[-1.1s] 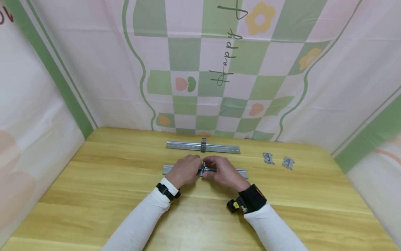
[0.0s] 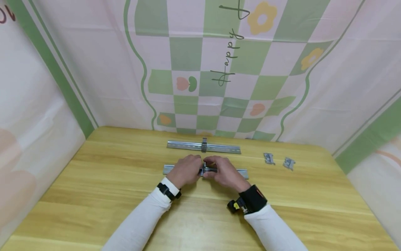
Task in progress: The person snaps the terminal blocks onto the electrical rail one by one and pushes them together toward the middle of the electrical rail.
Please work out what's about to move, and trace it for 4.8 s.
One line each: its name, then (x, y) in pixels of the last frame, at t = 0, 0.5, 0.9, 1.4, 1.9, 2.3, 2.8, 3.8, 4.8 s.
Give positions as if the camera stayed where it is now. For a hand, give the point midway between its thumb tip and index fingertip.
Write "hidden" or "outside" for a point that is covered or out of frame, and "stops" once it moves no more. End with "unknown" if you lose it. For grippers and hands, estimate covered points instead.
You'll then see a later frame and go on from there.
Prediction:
right hand: (211, 168) (211, 167) (211, 168) (211, 168) (211, 168) (211, 168) (211, 168) (216, 166) (259, 154)

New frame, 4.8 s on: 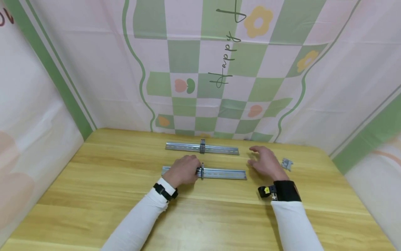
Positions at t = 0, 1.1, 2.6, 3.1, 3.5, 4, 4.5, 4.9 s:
right hand: (257, 155) (265, 157) (267, 159) stops

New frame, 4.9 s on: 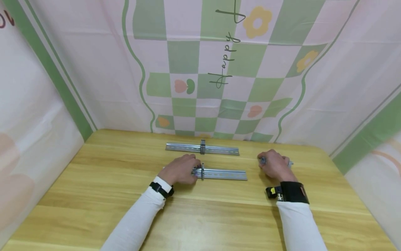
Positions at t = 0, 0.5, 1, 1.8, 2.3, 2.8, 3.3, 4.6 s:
gray terminal block: (263, 161) (261, 159) (260, 158) (256, 156) (253, 156) (249, 155) (247, 156) (244, 157)
right hand: (267, 161) (265, 159) (264, 159) (259, 156) (257, 156) (253, 157) (251, 158) (249, 158)

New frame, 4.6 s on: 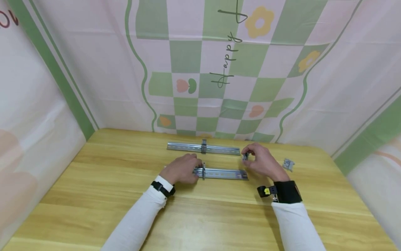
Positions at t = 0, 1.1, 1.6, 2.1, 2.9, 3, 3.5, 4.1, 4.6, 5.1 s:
gray terminal block: (246, 157) (244, 157) (241, 158) (238, 159) (234, 160) (234, 160) (228, 162) (223, 163) (217, 165) (213, 166)
right hand: (250, 158) (249, 158) (246, 159) (244, 160) (240, 158) (240, 159) (235, 162) (230, 164) (225, 165) (220, 167)

